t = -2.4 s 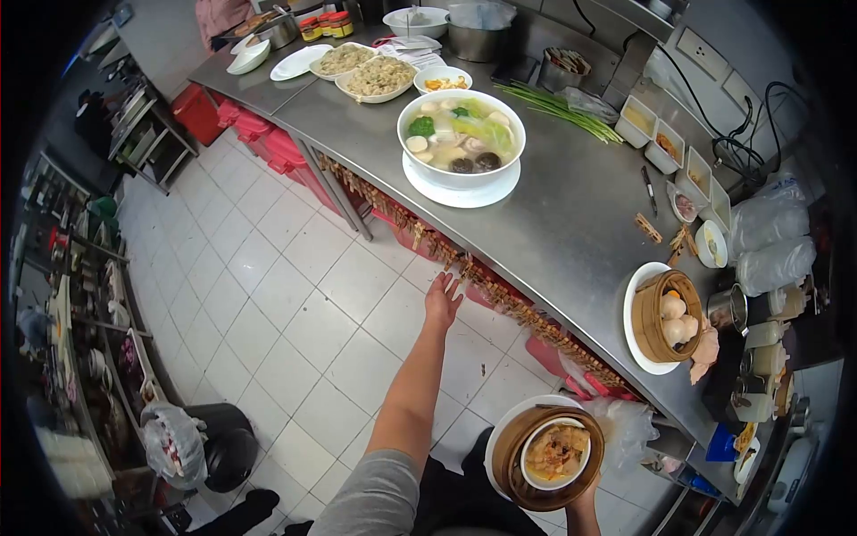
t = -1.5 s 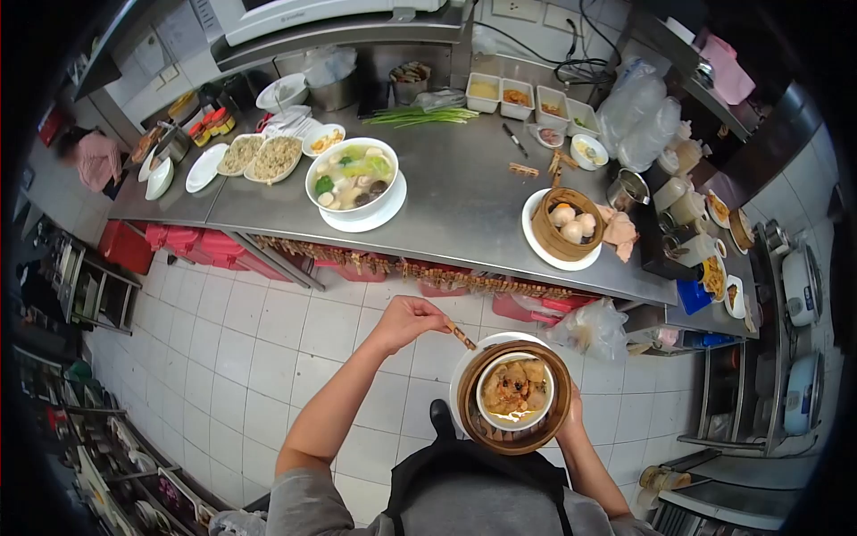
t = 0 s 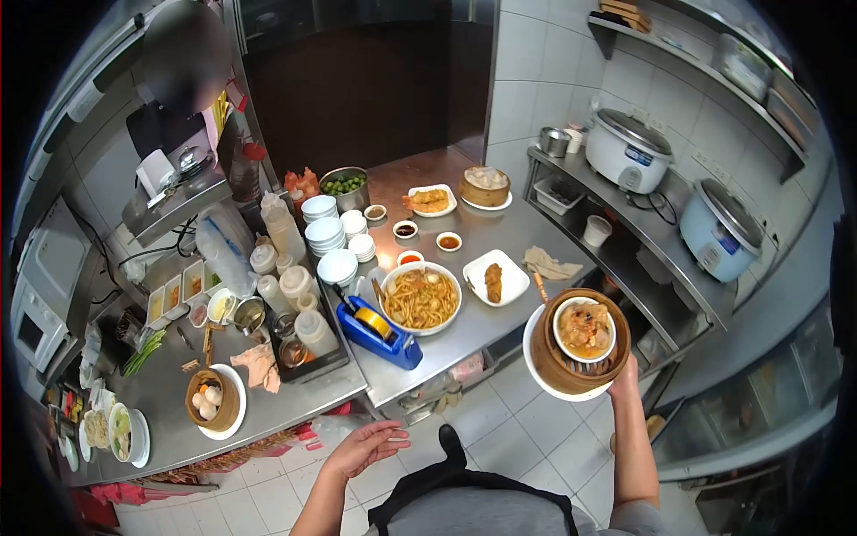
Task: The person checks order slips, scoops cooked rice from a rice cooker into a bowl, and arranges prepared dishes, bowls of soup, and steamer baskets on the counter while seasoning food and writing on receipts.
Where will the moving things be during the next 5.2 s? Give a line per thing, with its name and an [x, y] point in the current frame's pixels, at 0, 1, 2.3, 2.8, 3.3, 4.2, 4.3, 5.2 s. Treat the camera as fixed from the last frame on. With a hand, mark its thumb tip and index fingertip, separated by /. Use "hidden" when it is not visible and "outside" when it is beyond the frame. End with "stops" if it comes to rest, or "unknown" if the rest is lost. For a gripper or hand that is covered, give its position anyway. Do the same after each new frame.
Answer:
bamboo steamer with meat dish on white plate: [580, 340] [540, 224] [530, 223] stops
wooden clothespin: [540, 285] [505, 220] [495, 226] [495, 226] hidden hidden hidden hidden
white printed order slip: hidden hidden hidden [157, 87] [157, 87] [161, 86] [108, 147] hidden
left hand: [388, 431]/[400, 425] [461, 210]/[458, 214] [487, 209]/[486, 208] [427, 419]/[423, 394] outside [106, 416]/[115, 395] [81, 386]/[95, 363] unknown
right hand: [616, 339]/[604, 333] [547, 212]/[540, 217] [492, 183]/[488, 184] [447, 177]/[430, 179] [160, 220]/[160, 219] [160, 82]/[159, 68] [105, 151]/[101, 139] unknown

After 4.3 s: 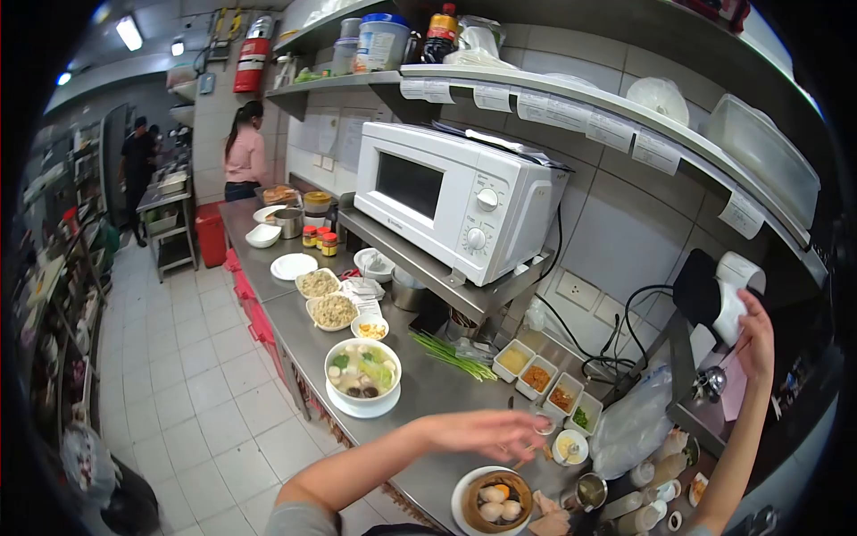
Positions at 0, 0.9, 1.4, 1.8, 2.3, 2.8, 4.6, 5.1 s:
white printed order slip: [732, 306] [291, 231] [237, 281] [208, 346] [111, 402] [50, 394] [33, 215] hidden
left hand: [521, 433]/[543, 425] [280, 227]/[301, 222] [239, 281]/[244, 276] [199, 360]/[199, 382] [82, 400]/[103, 391] [46, 389]/[51, 388] unknown
right hand: [744, 322]/[740, 293] [450, 113]/[436, 98] [457, 100]/[459, 88] [197, 335]/[196, 321] [102, 399]/[96, 373] [105, 417]/[95, 401] [99, 281]/[102, 285] unknown

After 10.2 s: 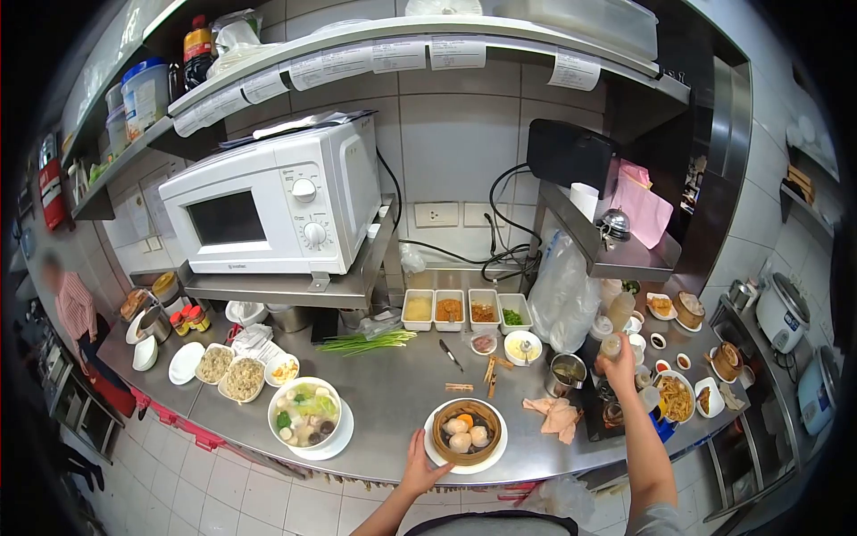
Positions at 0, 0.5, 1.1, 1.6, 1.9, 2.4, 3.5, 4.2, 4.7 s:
bamboo steamer with three dumplings on white plate: [466, 433] [467, 432] [518, 455] [642, 503] [683, 487] [719, 442] [718, 440] [562, 489] [503, 441]
pale blue rice bowl: hidden hidden hidden [625, 353] [625, 353] [625, 353] [625, 353] [625, 353] [621, 320]
left hand: [452, 465]/[422, 430] [436, 455]/[427, 436] [477, 474]/[470, 450] [602, 527]/[594, 505] [653, 506]/[648, 487] [697, 460]/[691, 443] [709, 473]/[692, 471] [555, 526]/[523, 526] [510, 472]/[486, 474]
right hand: [602, 359]/[614, 336] [565, 401]/[569, 389] [536, 477]/[544, 467] [651, 525]/[656, 509] [688, 511]/[693, 498] [724, 465]/[727, 455] [723, 447]/[716, 435] [687, 446]/[677, 443] [622, 333]/[620, 319]

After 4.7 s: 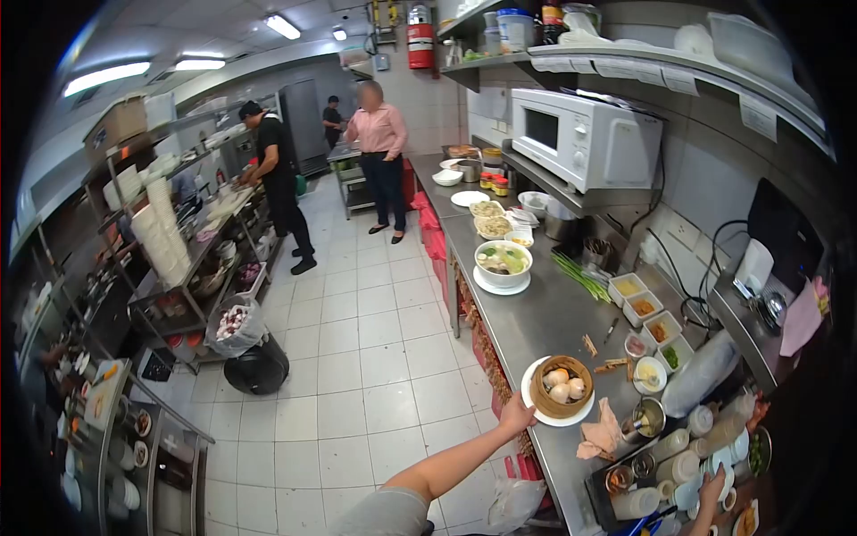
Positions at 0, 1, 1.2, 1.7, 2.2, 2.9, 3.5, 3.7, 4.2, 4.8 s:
pale blue rice bowl: [720, 468] [745, 476] outside outside hidden hidden hidden hidden hidden hidden
left hand: [533, 408]/[526, 391] [432, 501]/[424, 506] [474, 520]/[473, 524] outside unknown
right hand: [708, 476]/[720, 464] [735, 497]/[749, 491] outside unknown

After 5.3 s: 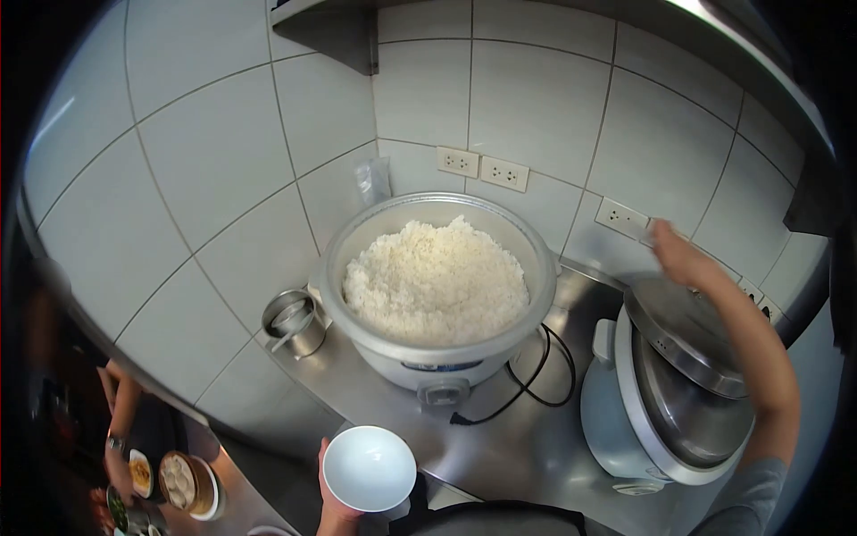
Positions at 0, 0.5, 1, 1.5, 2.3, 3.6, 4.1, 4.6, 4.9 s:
pale blue rice bowl: [368, 469] [311, 422] [301, 343] [375, 248] [354, 210] [354, 227] [371, 230] [352, 228] [351, 231]
translucent plastic rice paddle: [659, 236] [481, 228] [483, 270] [463, 275] [411, 218] [414, 273] [373, 218] [411, 247] [421, 255]
left hand: [319, 443]/[367, 433] [274, 398]/[307, 390] [264, 310]/[300, 303] [358, 214]/[385, 228] [330, 194]/[362, 195] [328, 202]/[359, 210] [350, 213]/[378, 215] [326, 208]/[359, 211] [323, 208]/[359, 215]
right hand: [656, 255]/[653, 237] [476, 243]/[476, 244] [484, 274]/[479, 274] [479, 277]/[487, 277] [392, 234]/[387, 235] [424, 268]/[431, 271] [405, 230]/[388, 217] [416, 251]/[408, 256] [418, 268]/[416, 273]

